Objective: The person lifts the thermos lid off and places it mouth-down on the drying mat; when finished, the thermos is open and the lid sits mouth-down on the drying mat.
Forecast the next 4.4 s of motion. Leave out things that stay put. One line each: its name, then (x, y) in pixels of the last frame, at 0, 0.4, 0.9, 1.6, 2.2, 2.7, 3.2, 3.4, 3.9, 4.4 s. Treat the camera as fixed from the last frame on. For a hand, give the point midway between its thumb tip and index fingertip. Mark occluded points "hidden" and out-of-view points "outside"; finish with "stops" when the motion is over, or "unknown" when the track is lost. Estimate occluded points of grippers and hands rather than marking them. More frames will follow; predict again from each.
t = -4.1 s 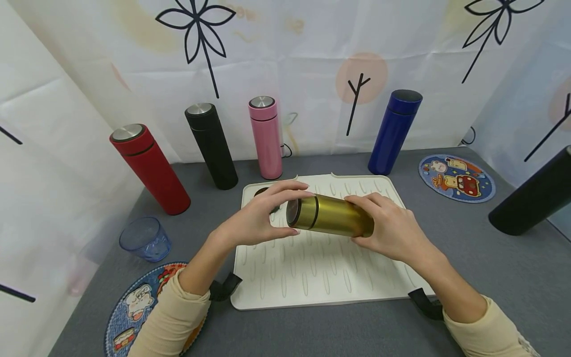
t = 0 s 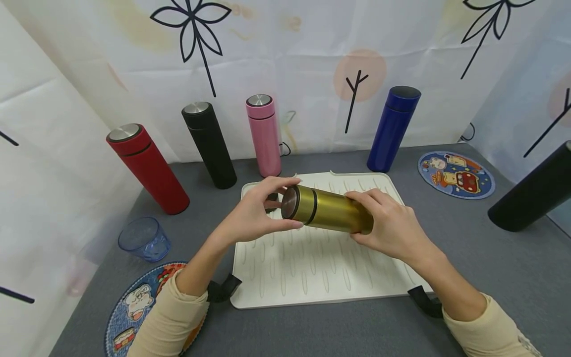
gold thermos body: (343, 212) (343, 209) (343, 204) (341, 205) (343, 209) (341, 214) (341, 212) (341, 209) (343, 201) (358, 185)
gold thermos lid: (298, 203) (298, 199) (298, 196) (296, 198) (299, 200) (296, 209) (294, 203) (294, 201) (289, 194) (291, 197)
left hand: (297, 204) (298, 199) (297, 196) (294, 195) (299, 198) (297, 213) (296, 204) (295, 202) (288, 192) (293, 197)
right hand: (349, 217) (351, 213) (353, 208) (353, 208) (351, 213) (349, 218) (350, 215) (351, 213) (357, 208) (371, 196)

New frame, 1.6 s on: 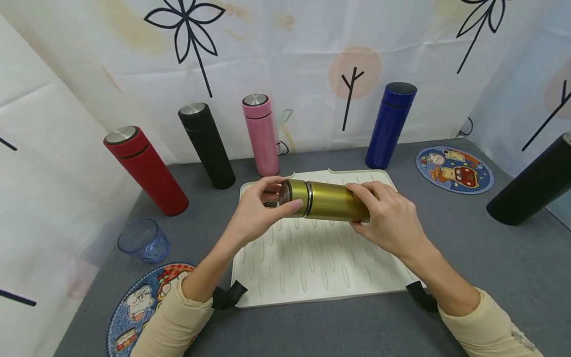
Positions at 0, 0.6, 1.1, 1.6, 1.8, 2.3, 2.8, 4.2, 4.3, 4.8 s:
gold thermos body: (339, 202) (340, 207) (339, 211) (339, 209) (339, 206) (340, 198) (355, 182) (441, 149) (444, 150) (457, 151)
gold thermos lid: (294, 196) (296, 198) (293, 207) (291, 202) (291, 200) (286, 193) (288, 196) (306, 195) stops
left hand: (291, 193) (297, 196) (294, 211) (293, 202) (293, 200) (286, 191) (290, 196) (310, 194) stops
right hand: (350, 206) (349, 210) (347, 215) (348, 212) (349, 210) (355, 205) (368, 193) (437, 156) (440, 156) (454, 158)

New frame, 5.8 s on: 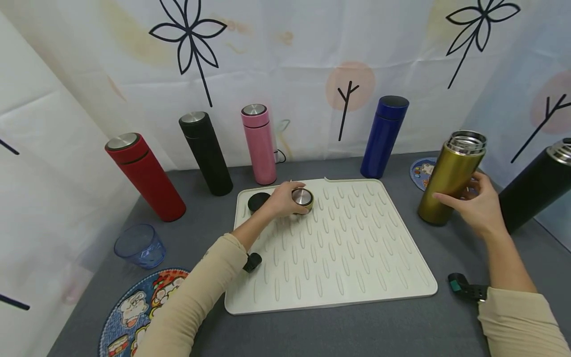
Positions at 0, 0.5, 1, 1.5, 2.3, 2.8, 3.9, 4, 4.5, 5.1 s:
left hand: (306, 198) (304, 196) (305, 195) (297, 184) (279, 184) (275, 192) (272, 199) (273, 200) (285, 213) (288, 219)
right hand: (453, 180) (460, 181) (459, 181) (455, 180) (461, 182) (469, 210) (396, 181) (396, 176) (392, 149) (391, 130)

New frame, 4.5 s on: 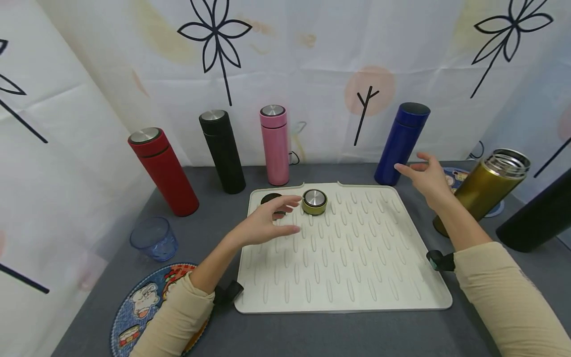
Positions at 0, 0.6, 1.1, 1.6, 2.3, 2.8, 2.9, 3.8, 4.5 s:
blue thermos body: (398, 152) (398, 152) (399, 151) (400, 150) (385, 158) (369, 192) (360, 196) (343, 221) (348, 218)
blue thermos lid: (413, 114) (413, 114) (413, 114) (412, 112) (386, 118) (341, 167) (331, 180) (307, 222) (305, 218)
right hand: (410, 156) (410, 138) (404, 138) (403, 135) (386, 147) (361, 187) (356, 197) (338, 223) (351, 220)

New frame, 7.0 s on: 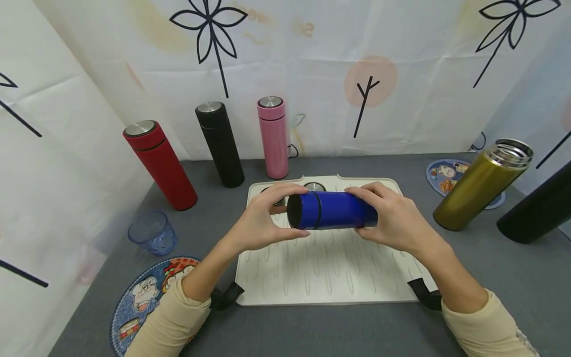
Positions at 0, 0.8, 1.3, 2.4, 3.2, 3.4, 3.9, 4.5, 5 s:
blue thermos body: (347, 210) (345, 206) (347, 208) (347, 210) (347, 209) (347, 209) (346, 208) (346, 202) (365, 177)
blue thermos lid: (303, 211) (302, 204) (304, 206) (303, 206) (304, 206) (303, 206) (301, 204) (296, 196) (300, 201)
left hand: (306, 215) (303, 204) (304, 206) (302, 209) (302, 208) (302, 208) (299, 203) (293, 194) (299, 198)
right hand: (351, 213) (352, 208) (353, 210) (351, 213) (353, 212) (353, 212) (352, 213) (356, 207) (374, 189)

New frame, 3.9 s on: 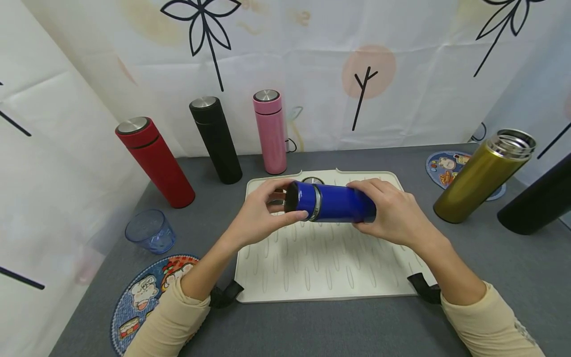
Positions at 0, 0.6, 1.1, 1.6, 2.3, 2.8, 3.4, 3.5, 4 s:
blue thermos body: (345, 203) (346, 197) (365, 170) (385, 148) (402, 129) (408, 128) (411, 131) stops
blue thermos lid: (300, 199) (294, 192) (298, 197) (309, 205) (320, 207) (338, 197) (349, 186) (349, 185) (356, 185)
left hand: (298, 199) (291, 189) (297, 194) (310, 203) (323, 205) (341, 195) (354, 184) (354, 182) (362, 182)
right hand: (352, 207) (356, 202) (374, 183) (390, 155) (405, 130) (410, 127) (411, 131) stops

